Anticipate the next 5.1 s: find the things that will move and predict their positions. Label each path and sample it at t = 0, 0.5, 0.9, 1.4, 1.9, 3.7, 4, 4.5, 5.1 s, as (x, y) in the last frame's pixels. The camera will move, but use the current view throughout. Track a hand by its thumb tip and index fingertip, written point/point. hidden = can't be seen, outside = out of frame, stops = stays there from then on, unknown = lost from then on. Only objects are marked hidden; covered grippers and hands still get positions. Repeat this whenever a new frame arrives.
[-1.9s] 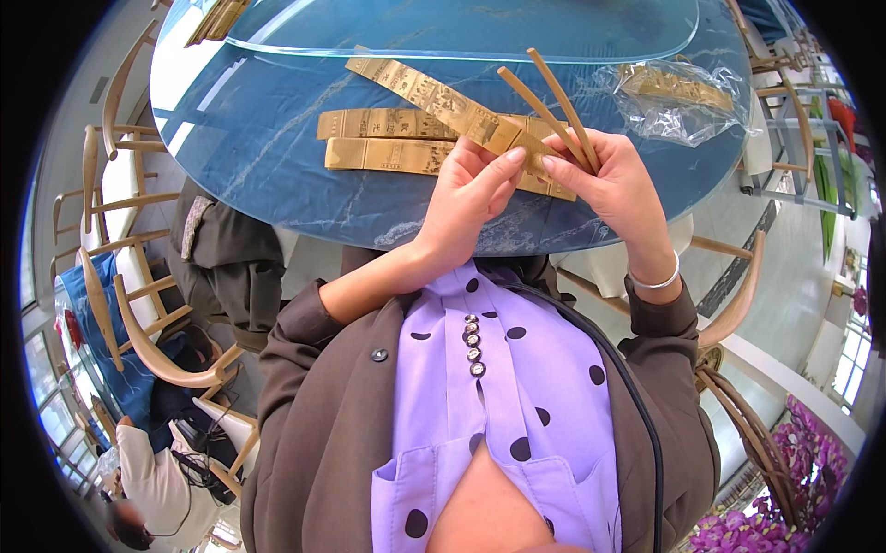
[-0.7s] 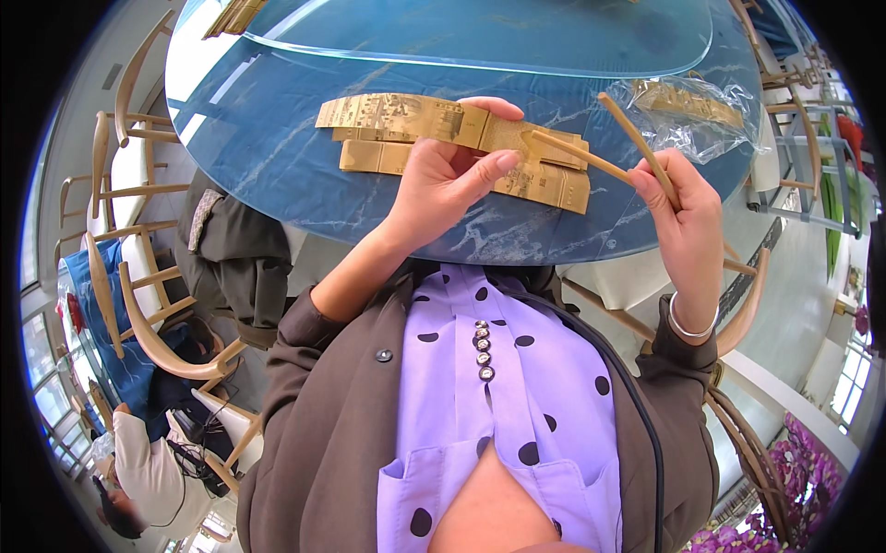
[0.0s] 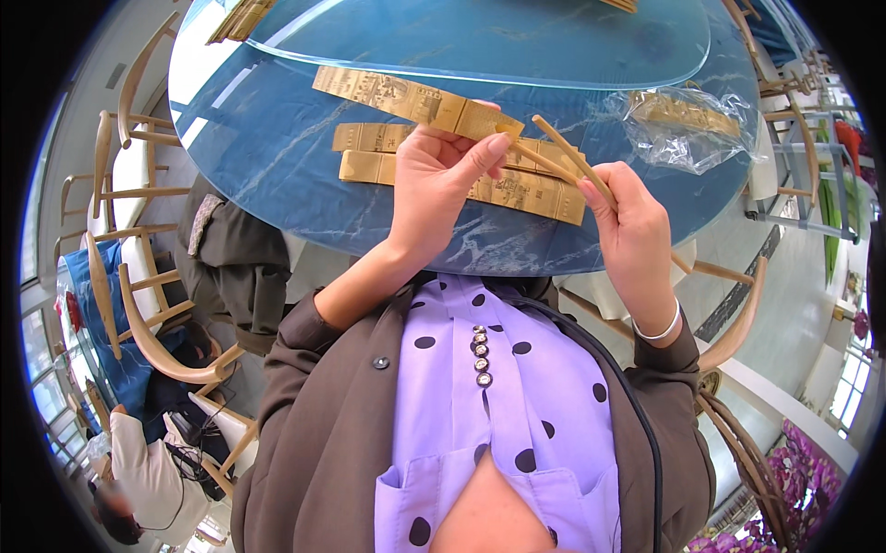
gold paper chopstick sleeve: (413, 100) (397, 101) (416, 72) (441, 74) (406, 70) (334, 78) (346, 66) (371, 59) (344, 37)
pair of wooden chopsticks: (598, 194) (573, 183) (580, 180) (583, 187) (581, 188) (518, 143) (530, 161) (518, 159) (464, 155)
left hand: (493, 134)/(497, 117) (459, 110)/(491, 113) (490, 117)/(501, 127) (507, 135)/(505, 150) (459, 105)/(491, 109) (391, 88)/(421, 99) (390, 85)/(424, 123) (468, 130)/(479, 171) (370, 58)/(419, 83)
right hand: (579, 186)/(592, 181) (557, 178)/(566, 169) (568, 175)/(573, 168) (563, 169)/(565, 172) (565, 162)/(574, 148) (611, 202)/(616, 186) (614, 230)/(595, 236) (592, 231)/(570, 238) (515, 247)/(509, 264)

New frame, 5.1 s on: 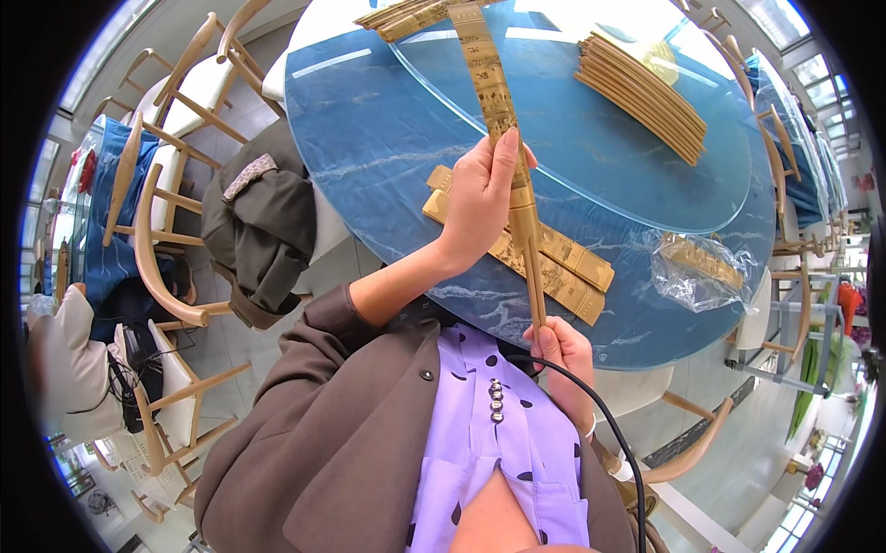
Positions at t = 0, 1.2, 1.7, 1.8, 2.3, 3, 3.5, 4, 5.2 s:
gold paper chopstick sleeve: (496, 104) (562, 173) (557, 185) (562, 182) (563, 185) (567, 179) (566, 169) (426, 3) (432, 20)
pair of wooden chopsticks: (527, 238) (555, 190) hidden hidden hidden hidden hidden hidden hidden
left hand: (509, 133)/(527, 169) (558, 203)/(555, 236) (558, 192)/(554, 224) (565, 192)/(557, 226) (563, 199)/(555, 233) (558, 208)/(549, 238) (554, 203)/(545, 235) (414, 25)/(410, 30) (449, 47)/(444, 37)
right hand: (539, 325)/(526, 338) (511, 326)/(534, 321) (523, 312)/(544, 294) (530, 306)/(547, 288) (522, 312)/(543, 298) (514, 301)/(527, 289) (514, 283)/(526, 270) (563, 274)/(577, 265) (632, 116)/(636, 112)

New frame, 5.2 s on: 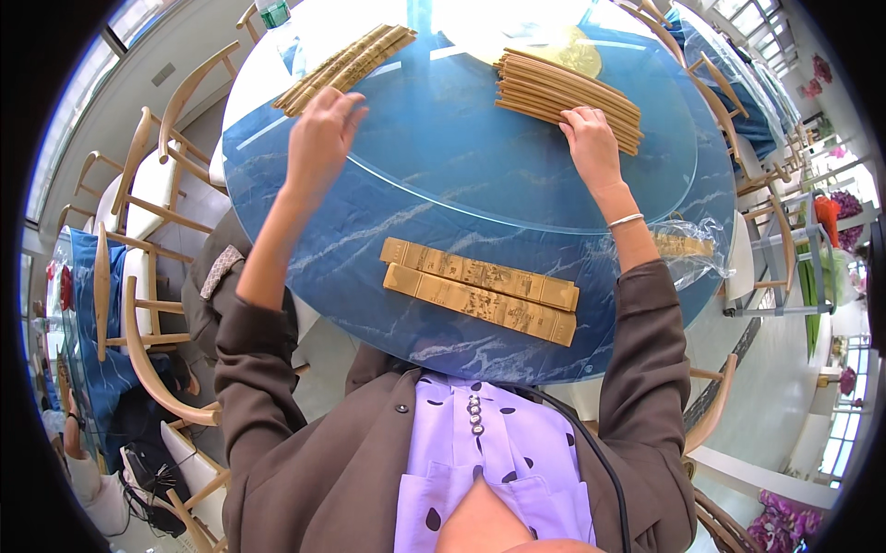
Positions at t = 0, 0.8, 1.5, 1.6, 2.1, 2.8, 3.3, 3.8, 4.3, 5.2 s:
gold paper chopstick sleeve: (480, 272) (480, 272) (480, 272) (480, 272) (479, 277) (485, 281) (485, 273) (480, 274) (476, 287) (449, 274)
pair of wooden chopsticks: (568, 119) (570, 128) (612, 197) (611, 224) (594, 300) (600, 297) (593, 287) (591, 291) (587, 299) (634, 324)
left hand: (364, 113)/(358, 103) (466, 303)/(467, 291) (521, 293)/(522, 272) (533, 296)/(538, 272) (534, 298)/(537, 274) (539, 304)/(556, 273) (538, 302)/(563, 265) (528, 297)/(544, 278) (549, 315)/(539, 289) (527, 294)/(520, 268)
right hand: (561, 123)/(564, 117) (556, 137)/(561, 135) (568, 164)/(579, 160) (581, 211)/(595, 211) (565, 302)/(570, 282) (570, 300)/(564, 296) (561, 303)/(554, 295) (559, 300)/(560, 295) (553, 301)/(555, 304) (612, 317)/(624, 322)

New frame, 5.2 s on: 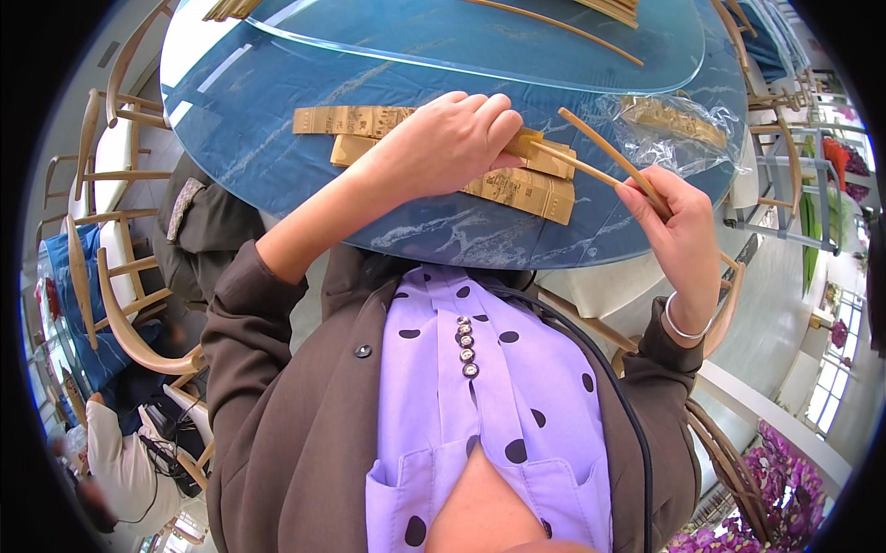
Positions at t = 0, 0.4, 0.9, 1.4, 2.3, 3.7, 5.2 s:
gold paper chopstick sleeve: (396, 122) (411, 119) (461, 83) (345, 22) (381, 4) outside outside
pair of wooden chopsticks: (648, 198) (605, 187) (595, 176) (594, 152) (506, 164) (494, 110) (469, 115)
left hand: (511, 160)/(501, 127) (523, 169)/(511, 138) (477, 166)/(454, 137) (390, 49)/(428, 62) (436, 60)/(451, 65) (356, 7)/(405, 20) (379, 23)/(427, 47)
right hand: (621, 187)/(636, 196) (586, 183)/(579, 157) (568, 168)/(545, 142) (561, 146)/(557, 114) (505, 170)/(507, 167) (574, 201)/(557, 174) (523, 201)/(505, 219)

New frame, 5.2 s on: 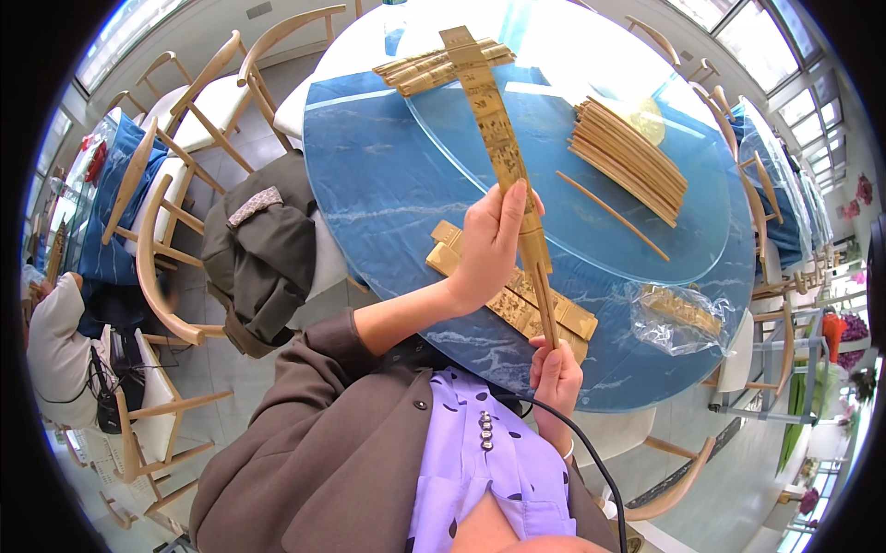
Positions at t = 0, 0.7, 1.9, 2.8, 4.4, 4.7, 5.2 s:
gold paper chopstick sleeve: (496, 131) (492, 140) (525, 183) (534, 194) (568, 216) (570, 211) (558, 212)
pair of wooden chopsticks: (536, 270) (529, 276) (528, 231) hidden hidden hidden hidden
left hand: (519, 185)/(535, 214) (510, 184)/(524, 214) (527, 205)/(538, 231) (539, 225)/(544, 248) (558, 245)/(552, 267) (555, 249)/(546, 270) (546, 251)/(543, 272)
right hand: (551, 344)/(531, 354) (528, 352)/(531, 359) (519, 310)/(530, 305) (518, 306)/(536, 295) (522, 328)/(536, 317) (519, 327)/(534, 318) (514, 320)/(530, 311)

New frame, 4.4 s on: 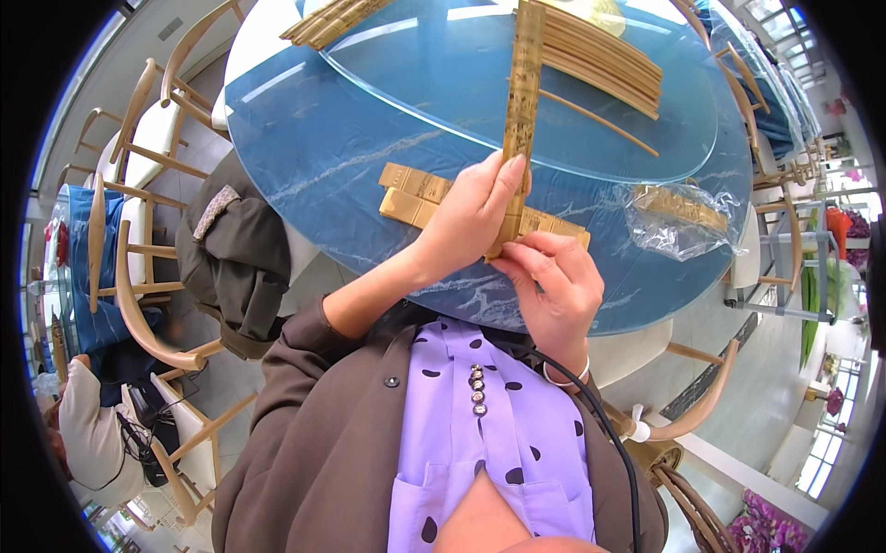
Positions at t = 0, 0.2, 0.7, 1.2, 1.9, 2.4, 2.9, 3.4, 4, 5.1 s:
gold paper chopstick sleeve: (521, 122) (522, 116) (508, 120) (496, 104) outside outside outside (340, 7) stops
wooden chopstick: (597, 119) (597, 119) (597, 119) (597, 119) (597, 119) (597, 119) (583, 107) (588, 90) (584, 97) (612, 243)
wooden chopstick: hidden hidden hidden hidden hidden hidden (585, 76) (589, 80) (586, 92) (617, 240)
left hand: (520, 159)/(521, 185) (519, 164)/(516, 190) (510, 168)/(513, 193) (471, 161)/(467, 185) (309, 11)/(309, 19) (320, 16)/(318, 20) (316, 14)/(307, 11) (469, 239)/(476, 224) (534, 234)/(530, 219) (553, 237)/(552, 222)
right hand: (501, 262)/(513, 247) (497, 262)/(511, 249) (491, 255)/(505, 241) (487, 251)/(502, 230) (536, 243)/(542, 235) (559, 198)/(562, 192) (560, 104)/(565, 95) (569, 84)/(571, 79) (557, 78)/(566, 76) (581, 235)/(587, 238)

